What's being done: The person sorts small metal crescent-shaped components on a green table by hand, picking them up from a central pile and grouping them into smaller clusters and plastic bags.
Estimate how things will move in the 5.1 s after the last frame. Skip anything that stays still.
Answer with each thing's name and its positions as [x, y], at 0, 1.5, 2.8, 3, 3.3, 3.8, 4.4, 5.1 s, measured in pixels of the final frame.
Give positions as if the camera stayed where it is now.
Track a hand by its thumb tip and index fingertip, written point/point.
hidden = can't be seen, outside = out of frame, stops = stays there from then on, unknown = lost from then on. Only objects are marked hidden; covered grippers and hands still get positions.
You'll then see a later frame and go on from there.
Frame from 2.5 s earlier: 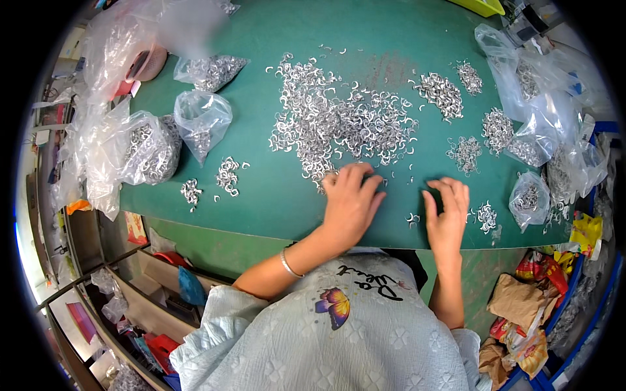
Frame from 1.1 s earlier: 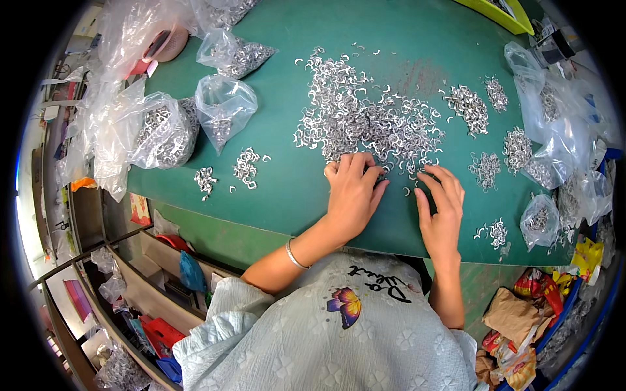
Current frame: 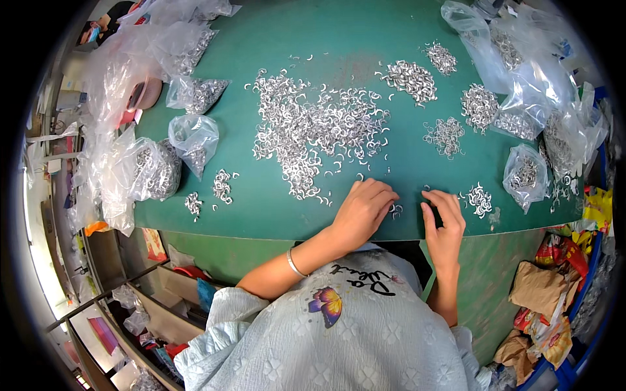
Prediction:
left hand: [390, 204]/[395, 196] [378, 225]/[386, 215] [362, 207]/[367, 194] [368, 205]/[372, 192] [387, 201]/[389, 190] [386, 198]/[391, 189] [389, 192]/[391, 182] [381, 203]/[383, 197]
right hand: [424, 204]/[426, 193] [417, 170]/[417, 156] [405, 216]/[408, 187] [397, 219]/[400, 188] [415, 214]/[425, 184] [400, 229]/[407, 194] [402, 209]/[405, 204] [487, 128]/[490, 126]

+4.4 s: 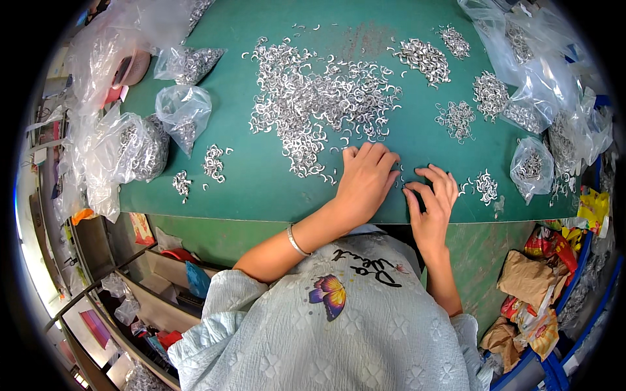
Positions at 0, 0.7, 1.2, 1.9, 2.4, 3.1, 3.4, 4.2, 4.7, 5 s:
left hand: [395, 173]/[398, 163] [388, 184]/[392, 178] [361, 246]/[374, 236] [375, 247]/[387, 233] [391, 223]/[407, 233] [346, 175]/[343, 165] [346, 183]/[341, 172] [333, 176]/[332, 166] [323, 181]/[319, 173] [320, 179]/[317, 157]
right hand: [408, 191]/[411, 186] [497, 116]/[499, 114] [404, 194]/[403, 164] [397, 202]/[405, 165] [399, 205]/[394, 174] [377, 171]/[370, 155] [360, 173]/[356, 161] [362, 165]/[364, 161] [402, 170]/[402, 165] [380, 150]/[384, 125]

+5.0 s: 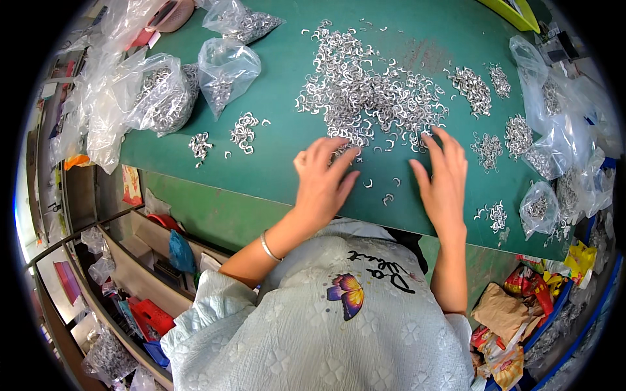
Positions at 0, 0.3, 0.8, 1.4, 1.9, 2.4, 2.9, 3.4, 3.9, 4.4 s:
left hand: [352, 174]/[357, 152] [336, 162]/[342, 149] [356, 173]/[369, 159] [369, 183]/[392, 163] [367, 175]/[377, 160] [373, 170]/[378, 161] [393, 223]/[399, 218] [385, 209]/[392, 202] stops
right hand: [417, 161]/[426, 139] [369, 194]/[377, 157] [411, 174]/[418, 151] [404, 173]/[408, 152] [403, 156]/[409, 154] [439, 186]/[442, 183] [429, 188]/[427, 170] [406, 160]/[407, 148] [463, 159]/[465, 155] [508, 188]/[510, 183]

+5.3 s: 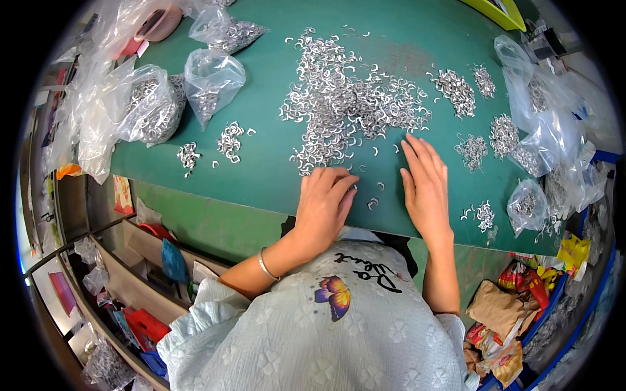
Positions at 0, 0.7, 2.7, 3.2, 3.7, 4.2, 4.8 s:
small bunch of silver metal crescents: [373, 203] [373, 203] [388, 201] [393, 203] [383, 207] [401, 205] [422, 201]
left hand: [352, 195]/[357, 178] [349, 184]/[365, 167] [380, 207]/[382, 195] [380, 209]/[384, 197] [376, 201]/[378, 200] [374, 191]/[376, 191] [379, 200]/[387, 186]
right hand: [406, 171]/[406, 147] [389, 170]/[383, 154] [392, 203]/[386, 193] [389, 206]/[386, 196] [380, 212]/[384, 201] [389, 205]/[393, 200] [410, 198]/[408, 186]

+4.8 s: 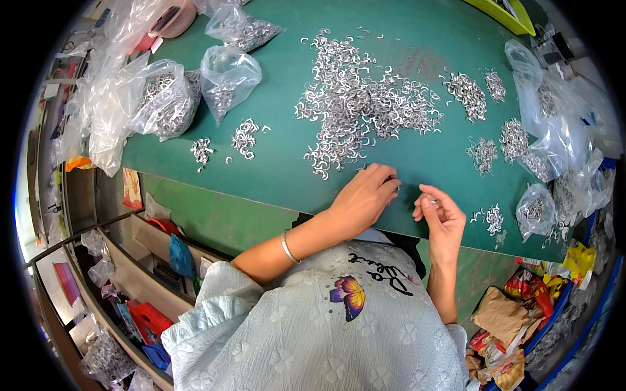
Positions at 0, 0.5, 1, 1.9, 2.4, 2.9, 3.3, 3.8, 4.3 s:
small bunch of silver metal crescents: [433, 202] [427, 211] [425, 207] [411, 201] [443, 191] [468, 181] [485, 175] [489, 159] hidden
left hand: [390, 200]/[398, 186] [373, 218]/[384, 204] [299, 187]/[305, 177] [273, 141]/[274, 129] [269, 139]/[271, 132] [322, 163]/[326, 153] [333, 174]/[337, 164] stops
right hand: [421, 199]/[420, 187] [410, 209]/[413, 195] [409, 206]/[410, 194] [399, 200]/[393, 189] [434, 193]/[426, 183] [466, 191]/[460, 179] [488, 180]/[484, 159] [495, 161]/[488, 138] [493, 206]/[489, 198]

